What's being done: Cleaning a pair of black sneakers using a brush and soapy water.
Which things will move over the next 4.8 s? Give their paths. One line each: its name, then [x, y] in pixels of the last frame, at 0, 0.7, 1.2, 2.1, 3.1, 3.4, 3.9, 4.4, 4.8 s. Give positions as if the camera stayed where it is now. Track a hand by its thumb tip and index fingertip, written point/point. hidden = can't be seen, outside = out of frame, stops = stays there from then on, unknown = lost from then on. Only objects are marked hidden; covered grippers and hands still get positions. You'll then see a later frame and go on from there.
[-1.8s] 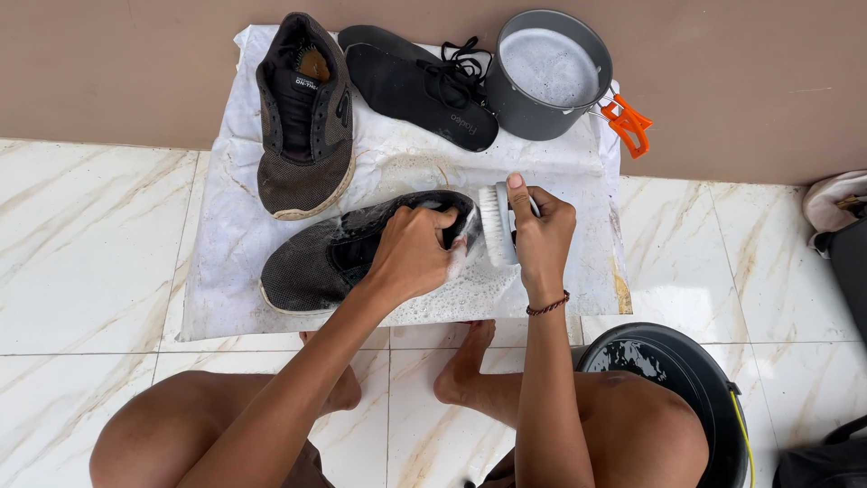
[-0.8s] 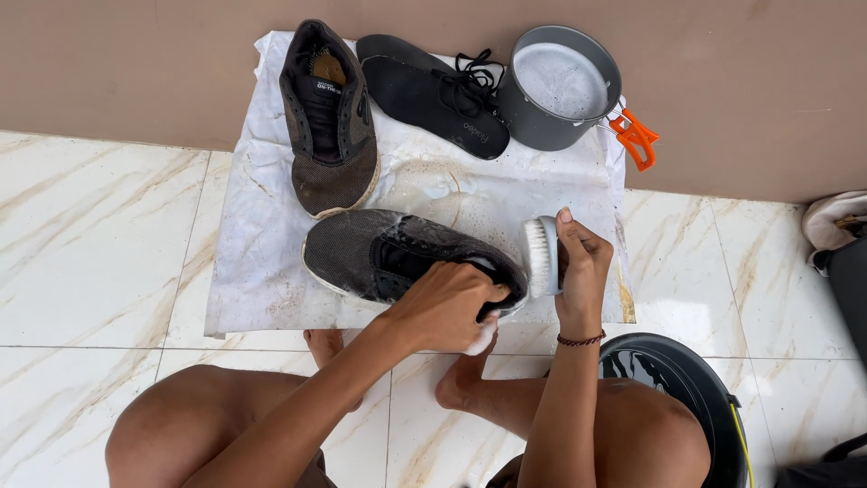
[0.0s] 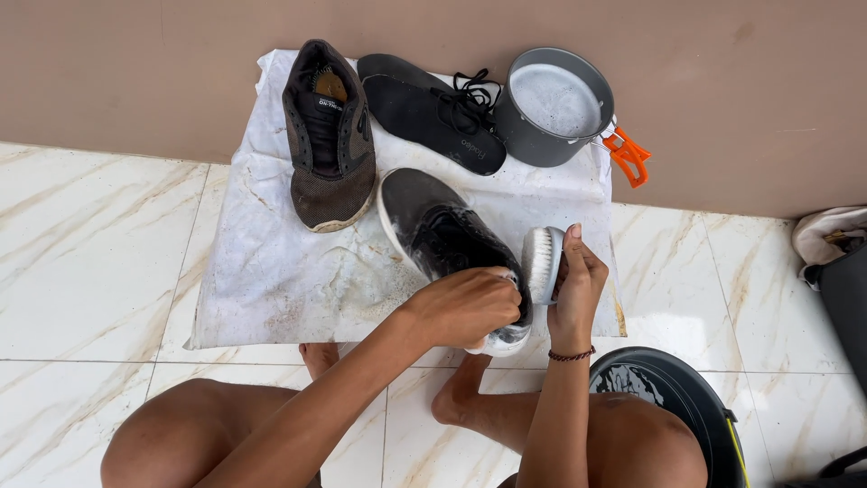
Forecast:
black sneaker with white sole: [452, 252] [463, 213] [452, 208] [451, 205] [451, 211] [452, 210] [441, 225] stops
grey scrub brush with white bristles: [545, 266] [475, 295] [484, 282] [470, 280] [481, 277] [450, 300] [478, 283] [490, 260] [489, 246]
left hand: [479, 313]/[483, 321] [431, 281]/[463, 268] [438, 277]/[469, 261] [436, 267]/[474, 245] [429, 263]/[458, 261] [426, 254]/[451, 255] [409, 255]/[434, 254] [439, 300]/[452, 254] [436, 295]/[462, 235]
right hand: [575, 226]/[556, 257] [492, 266]/[485, 288] [499, 254]/[490, 280] [474, 270]/[476, 289] [476, 267]/[486, 302] [439, 284]/[454, 321] [480, 271]/[493, 312] [500, 242]/[508, 278] [492, 232]/[513, 266]

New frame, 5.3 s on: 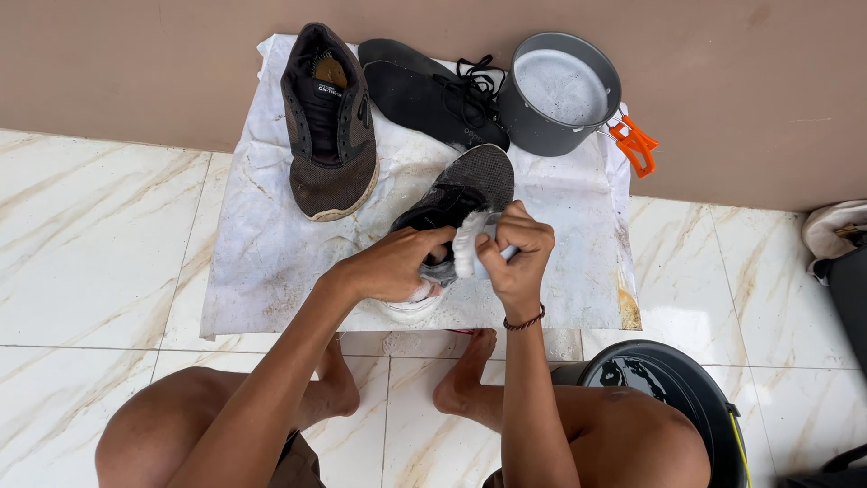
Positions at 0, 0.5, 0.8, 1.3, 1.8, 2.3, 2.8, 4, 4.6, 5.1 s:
black sneaker with white sole: [451, 217] [451, 219] [451, 214] [450, 214] [447, 221] [442, 215] [442, 209] [445, 215] [469, 206] [468, 208]
grey scrub brush with white bristles: [478, 245] [471, 262] [500, 228] [494, 222] [487, 248] [463, 279] [463, 290] [481, 281] [468, 302] [490, 261]
left hand: [438, 293]/[464, 234] [438, 293]/[466, 225] [434, 290]/[468, 223] [439, 293]/[460, 219] [446, 272]/[458, 219] [424, 262]/[458, 214] [429, 281]/[454, 232] [416, 272]/[432, 256] [432, 272]/[460, 253] [437, 290]/[455, 262]
right hand: [477, 233]/[508, 265] [472, 255]/[505, 285] [498, 224]/[517, 257] [500, 210]/[518, 242] [484, 228]/[502, 262] [457, 261]/[473, 295] [455, 273]/[474, 304] [467, 261]/[488, 296] [462, 277]/[480, 313] [473, 245]/[496, 277]

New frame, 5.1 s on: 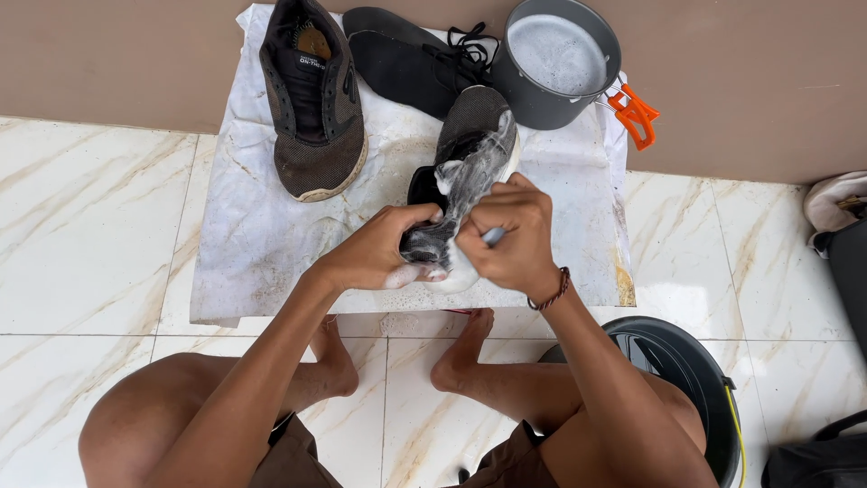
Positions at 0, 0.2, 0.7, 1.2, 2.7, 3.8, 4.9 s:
grey scrub brush with white bristles: [485, 236] [476, 247] [483, 214] [482, 214] [460, 258] [488, 247] [510, 226]
left hand: [431, 267]/[449, 238] [432, 266]/[445, 238] [434, 270]/[452, 243] [437, 268]/[456, 237] [434, 279]/[457, 249] [451, 288]/[472, 238] [448, 290]/[460, 232]
right hand: [468, 220]/[491, 252] [460, 227]/[485, 261] [478, 200]/[496, 235] [478, 196]/[495, 233] [457, 242]/[472, 276] [478, 228]/[501, 262] [496, 213]/[517, 242]

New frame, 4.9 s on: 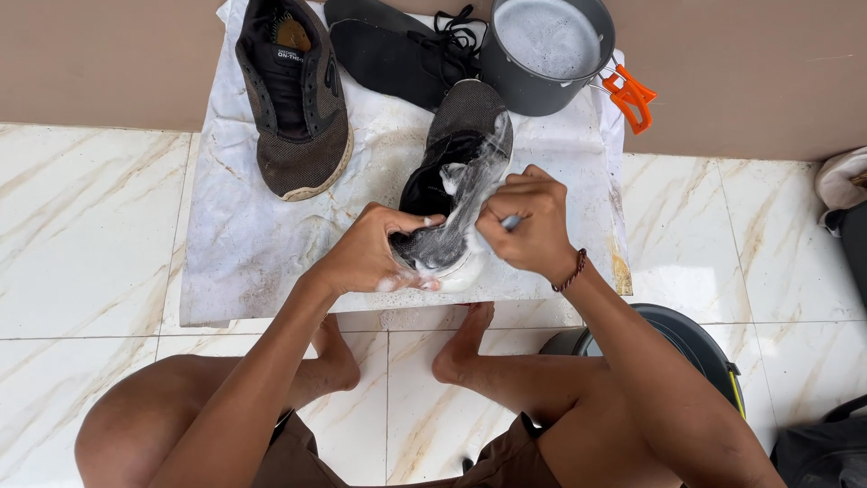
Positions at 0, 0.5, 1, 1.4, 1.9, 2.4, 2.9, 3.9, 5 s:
black sneaker with white sole: [454, 183] [454, 181] [452, 186] [435, 218] [418, 215] stops
grey scrub brush with white bristles: [501, 221] [494, 243] [499, 228] [551, 187] [505, 192] [477, 196] [471, 210] [478, 188] [503, 192]
left hand: [440, 289]/[451, 228] [439, 290]/[448, 231] [436, 291]/[446, 231] [407, 248]/[420, 240] [425, 233]/[404, 220] [418, 244]/[398, 224] [414, 242]/[395, 217] [405, 241]/[401, 206] [419, 239]/[420, 205]
right hand: [487, 207]/[510, 237] [473, 226]/[506, 258] [498, 190]/[523, 233] [553, 155]/[566, 191] [512, 162]/[512, 186] [462, 175]/[488, 186] [460, 190]/[488, 199] [456, 181]/[489, 184] [481, 173]/[513, 185]

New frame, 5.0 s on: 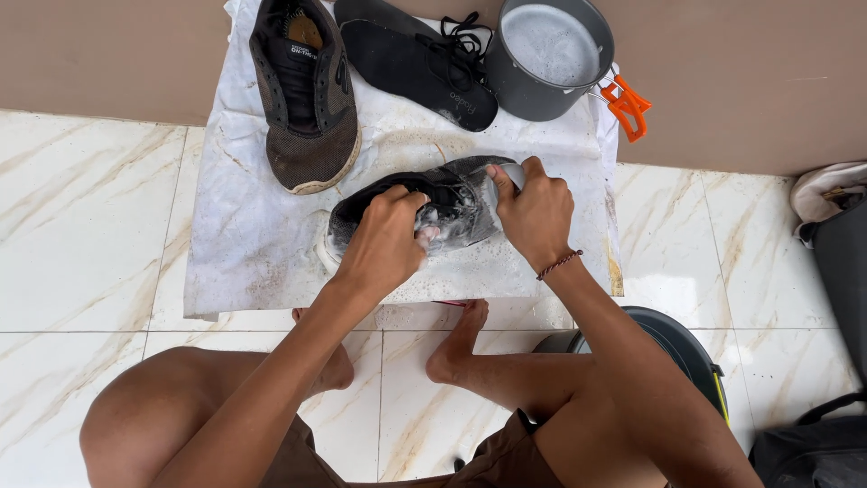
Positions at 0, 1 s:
grey scrub brush with white bristles: [505, 190] [450, 198]
left hand: [424, 234]/[425, 200] [424, 218]/[387, 145]
right hand: [485, 170]/[515, 184] [453, 159]/[466, 182]

